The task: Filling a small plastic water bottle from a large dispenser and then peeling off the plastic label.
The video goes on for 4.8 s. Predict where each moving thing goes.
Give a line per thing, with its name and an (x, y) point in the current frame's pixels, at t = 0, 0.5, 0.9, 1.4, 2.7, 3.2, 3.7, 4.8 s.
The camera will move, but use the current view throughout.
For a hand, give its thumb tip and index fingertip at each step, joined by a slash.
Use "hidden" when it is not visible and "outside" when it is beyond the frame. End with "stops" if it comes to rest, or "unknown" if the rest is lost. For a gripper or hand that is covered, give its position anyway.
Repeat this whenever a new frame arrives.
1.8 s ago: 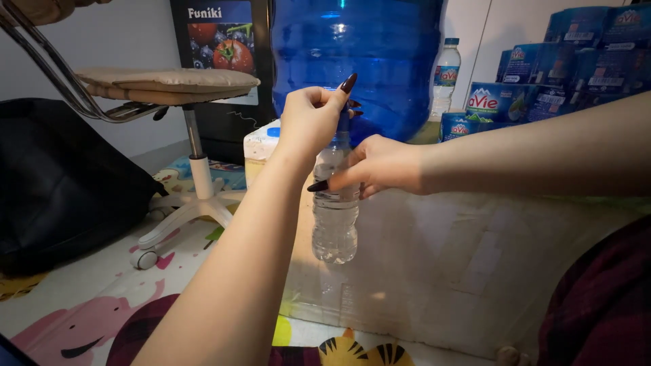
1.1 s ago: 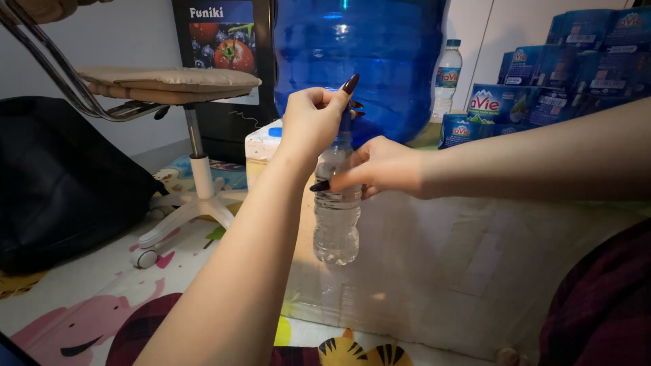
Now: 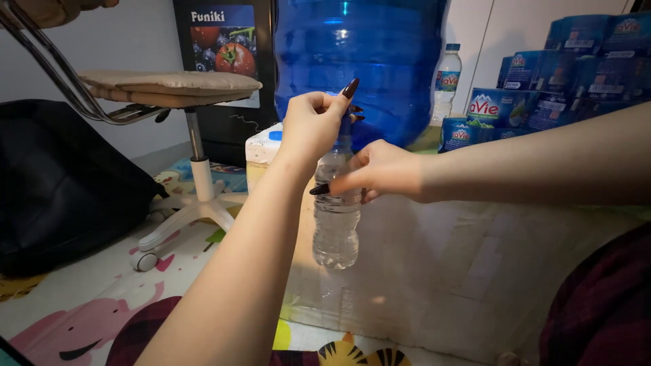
left hand: (344, 97)/(348, 114) (342, 95)/(347, 112) (344, 95)/(348, 111) (344, 95)/(348, 111) (338, 101)/(337, 102) stops

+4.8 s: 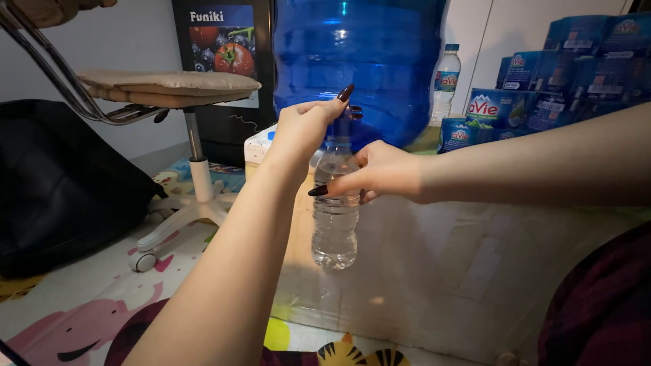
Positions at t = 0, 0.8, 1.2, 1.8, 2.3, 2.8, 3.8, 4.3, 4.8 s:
small clear plastic bottle: (335, 208) (335, 208) (335, 207) (336, 207) (335, 208) (334, 209) (336, 208) (332, 209) (329, 227)
left hand: (342, 100)/(339, 105) (340, 101)/(338, 105) (340, 100)/(337, 104) (340, 99)/(337, 103) (341, 101)/(337, 105) (341, 100)/(337, 105) (341, 99)/(335, 104) (288, 109)/(285, 105) (277, 138)/(273, 127)
right hand: (325, 198)/(338, 190) (327, 196)/(341, 190) (324, 197)/(339, 190) (323, 197)/(339, 190) (323, 198)/(340, 192) (323, 197)/(339, 192) (323, 198)/(340, 192) (320, 198)/(338, 191) (311, 228)/(332, 212)

